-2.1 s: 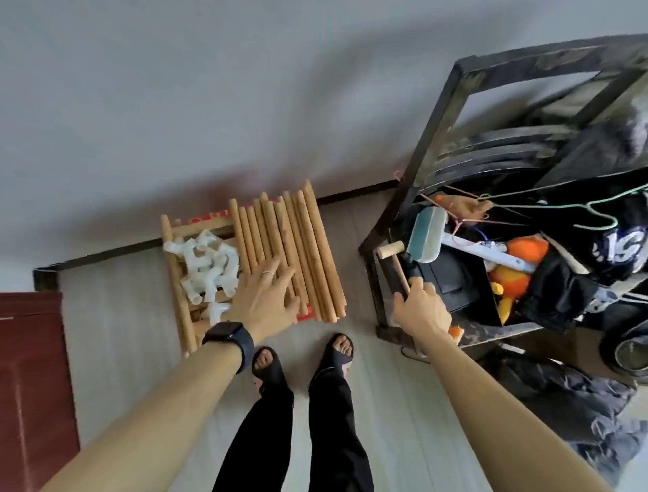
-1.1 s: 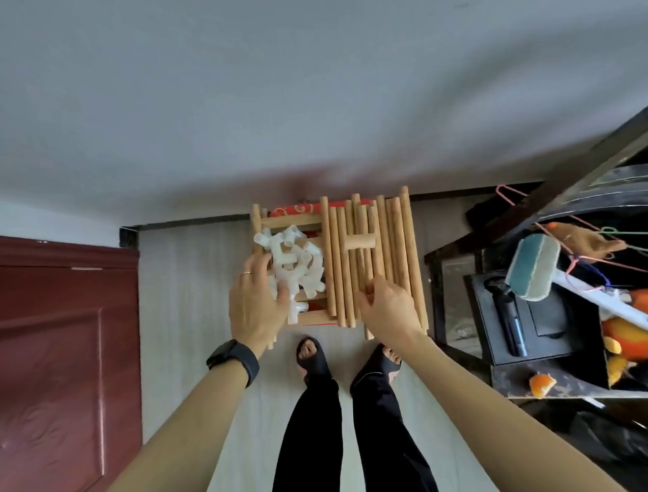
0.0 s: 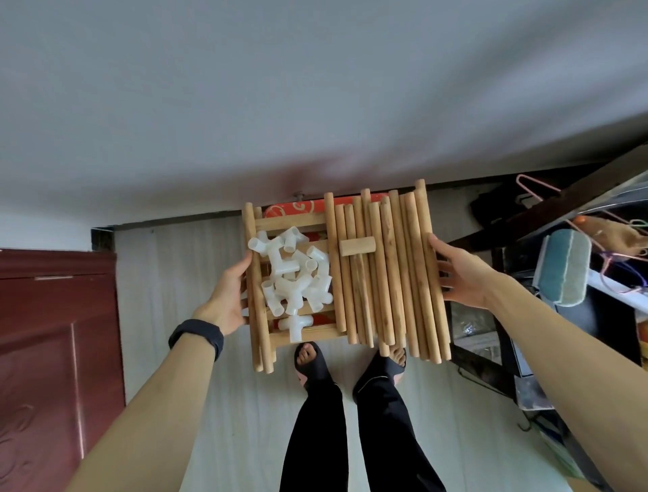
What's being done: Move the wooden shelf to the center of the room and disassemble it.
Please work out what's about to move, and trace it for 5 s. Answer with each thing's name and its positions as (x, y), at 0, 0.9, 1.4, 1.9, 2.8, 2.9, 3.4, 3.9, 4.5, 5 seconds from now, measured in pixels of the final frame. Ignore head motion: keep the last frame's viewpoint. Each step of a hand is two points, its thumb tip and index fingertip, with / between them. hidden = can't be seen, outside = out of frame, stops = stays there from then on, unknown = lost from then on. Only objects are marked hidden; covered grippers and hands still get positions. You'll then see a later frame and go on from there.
small wooden mallet: (362, 278) outside hidden hidden hidden hidden hidden outside outside outside
stacked slatted wooden shelf panels: (342, 276) outside hidden hidden hidden hidden hidden outside outside outside
white plastic connector: (295, 325) outside hidden hidden hidden hidden hidden outside outside outside

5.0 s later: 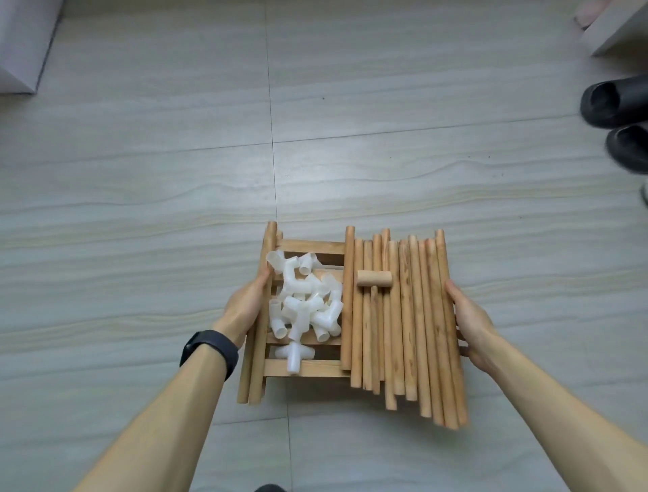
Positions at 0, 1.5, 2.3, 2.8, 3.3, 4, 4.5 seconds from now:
small wooden mallet: (375, 312) (377, 302) (494, 317) (532, 421) (534, 411) stops
stacked slatted wooden shelf panels: (354, 317) (345, 361) stops
small bunch of wooden dowels: hidden hidden hidden hidden hidden (384, 348) (364, 344)
white plastic connector: (294, 355) (291, 398) stops
left hand: (269, 258)/(281, 286) (295, 336)/(282, 295) (286, 356)/(266, 306) (268, 398)/(252, 341) (273, 391)/(259, 343) (402, 361)/(369, 330) (376, 350)/(362, 334)
right hand: (444, 280)/(433, 303) (359, 322)/(382, 304) (485, 338)/(491, 347) (547, 469)/(549, 454) (487, 397)/(498, 395) (425, 360)/(449, 348) (427, 362)/(449, 348)

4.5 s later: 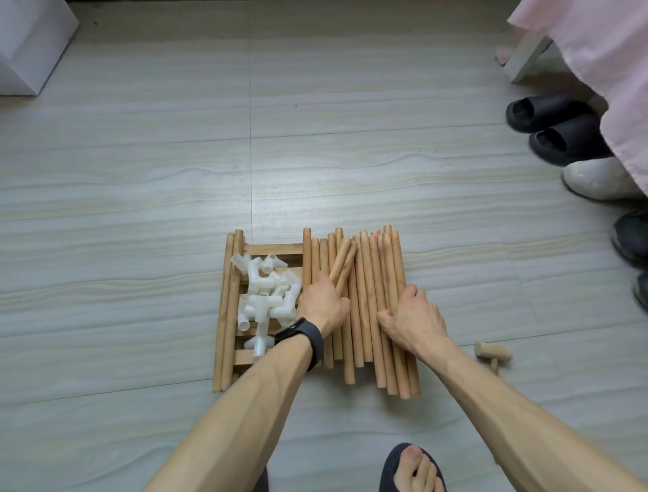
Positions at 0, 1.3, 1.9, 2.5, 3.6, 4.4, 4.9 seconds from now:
small bunch of wooden dowels: (328, 289) (83, 360) (103, 358) stops
single wooden dowel: (399, 307) (152, 364) (125, 353) stops
pair of wooden dowels: hidden (309, 295) (309, 295) (309, 295) (318, 297) (257, 233) (67, 374)
handful of long wooden dowels: hidden (374, 308) (374, 308) (374, 308) (374, 320) (328, 301) (164, 367)
left hand: (339, 295)/(327, 285) (139, 355)/(101, 338) (180, 348)/(151, 313) (174, 320)/(168, 278) (329, 302)/(308, 284) (261, 246)/(249, 235) (80, 373)/(62, 364)
right hand: (386, 309)/(406, 298) (151, 371)/(174, 346) (262, 326)/(272, 294) (297, 312)/(303, 276) (361, 304)/(376, 308) (307, 284)/(322, 283) (145, 350)/(160, 348)

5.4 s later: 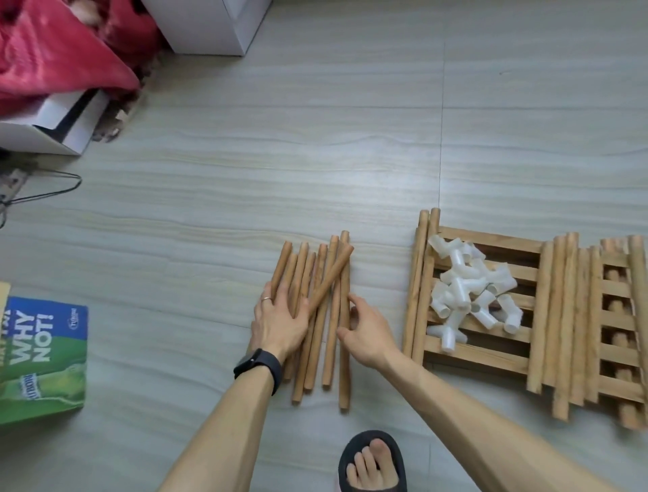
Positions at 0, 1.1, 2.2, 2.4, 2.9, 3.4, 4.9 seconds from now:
bundle of five wooden dowels: (565, 320) (565, 320) (569, 321) (571, 323) (583, 325) (595, 327) (375, 279)
left hand: (306, 299)/(284, 275) (335, 320)/(302, 285) (554, 316)/(531, 296) (555, 315)/(524, 295) (562, 319)/(539, 308) (576, 325)/(564, 309) (374, 269)/(373, 252)
right hand: (340, 328)/(348, 295) (342, 319)/(365, 290) (574, 321)/(589, 335) (570, 323)/(585, 330) (575, 323)/(581, 322) (583, 328)/(576, 322) (377, 261)/(372, 271)

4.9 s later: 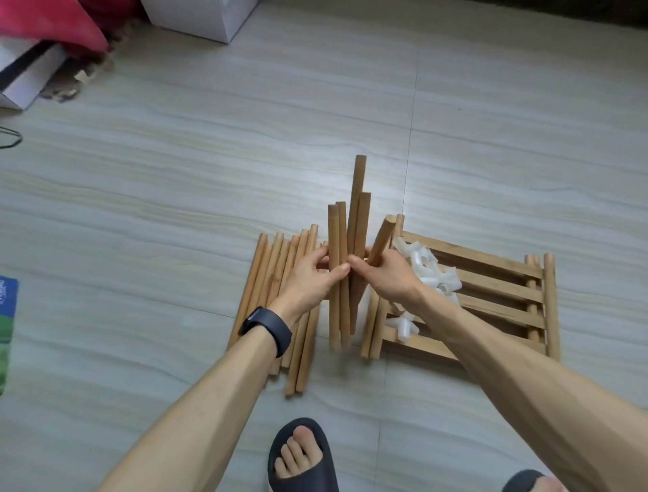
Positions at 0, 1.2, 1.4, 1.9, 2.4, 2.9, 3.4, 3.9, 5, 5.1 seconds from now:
bundle of five wooden dowels: (352, 266) (236, 296) (231, 290) (225, 288) stops
handful of white plastic connectors: hidden hidden hidden hidden hidden hidden (424, 287) (420, 289) (205, 383) (203, 384)
handful of white plastic connectors: hidden hidden hidden hidden hidden hidden (454, 296) (458, 290) (266, 363) (243, 371)
left hand: (349, 260)/(348, 245) (226, 265)/(219, 262) (240, 271)/(210, 261) (259, 290)/(243, 265) (292, 299)/(257, 269) (315, 272)/(293, 236) (428, 304)/(444, 264) (420, 298)/(424, 279) (212, 391)/(213, 370) (212, 391)/(204, 363)
right hand: (351, 254)/(345, 263) (249, 285)/(272, 274) (300, 290)/(313, 278) (320, 320)/(329, 290) (309, 345)/(322, 303) (359, 319)/(354, 299) (447, 335)/(462, 269) (447, 307)/(451, 281) (264, 382)/(266, 353) (241, 388)/(250, 357)

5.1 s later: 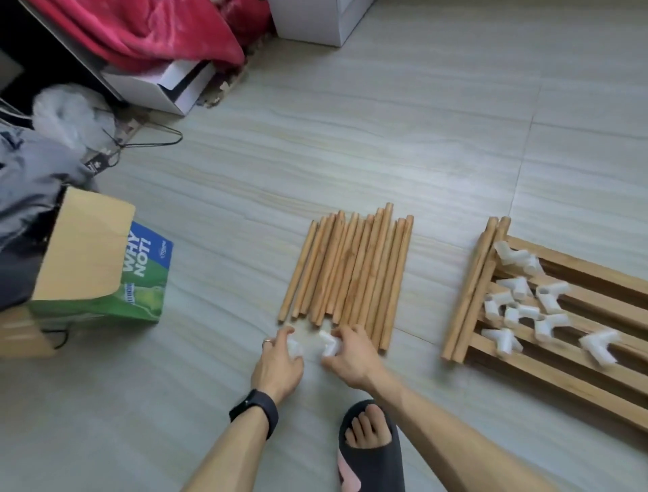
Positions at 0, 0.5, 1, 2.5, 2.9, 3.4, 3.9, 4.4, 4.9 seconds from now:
handful of white plastic connectors: (293, 348) (298, 343) (304, 337) hidden hidden hidden hidden hidden hidden
bunch of white plastic connectors: (508, 301) (508, 301) (520, 293) (301, 314) (295, 326) (296, 328) (297, 330) (297, 330) hidden
bunch of white plastic connectors: (562, 323) (562, 323) (561, 313) (380, 319) (328, 333) (332, 338) (336, 342) (336, 342) hidden
white plastic connector: (503, 340) (503, 340) (503, 340) (503, 340) (503, 340) (503, 340) (504, 337) (505, 334) (340, 274)
pair of white plastic connectors: (517, 258) (517, 258) (517, 258) (517, 258) (517, 258) (517, 258) (517, 258) (530, 260) (487, 292)
left hand: (298, 356)/(294, 331) (331, 306)/(327, 287) (533, 325)/(534, 292) (305, 340)/(305, 325) (296, 360)/(305, 339) (338, 311)/(343, 295) (510, 352)/(515, 333) (504, 342)/(511, 327) (346, 274)/(344, 271)
right hand: (324, 359)/(333, 334) (458, 335)/(454, 322) (543, 327)/(587, 291) (386, 354)/(368, 328) (336, 373)/(310, 337) (414, 326)/(402, 306) (498, 270)/(517, 236) (526, 264)/(528, 253) (470, 289)/(476, 280)

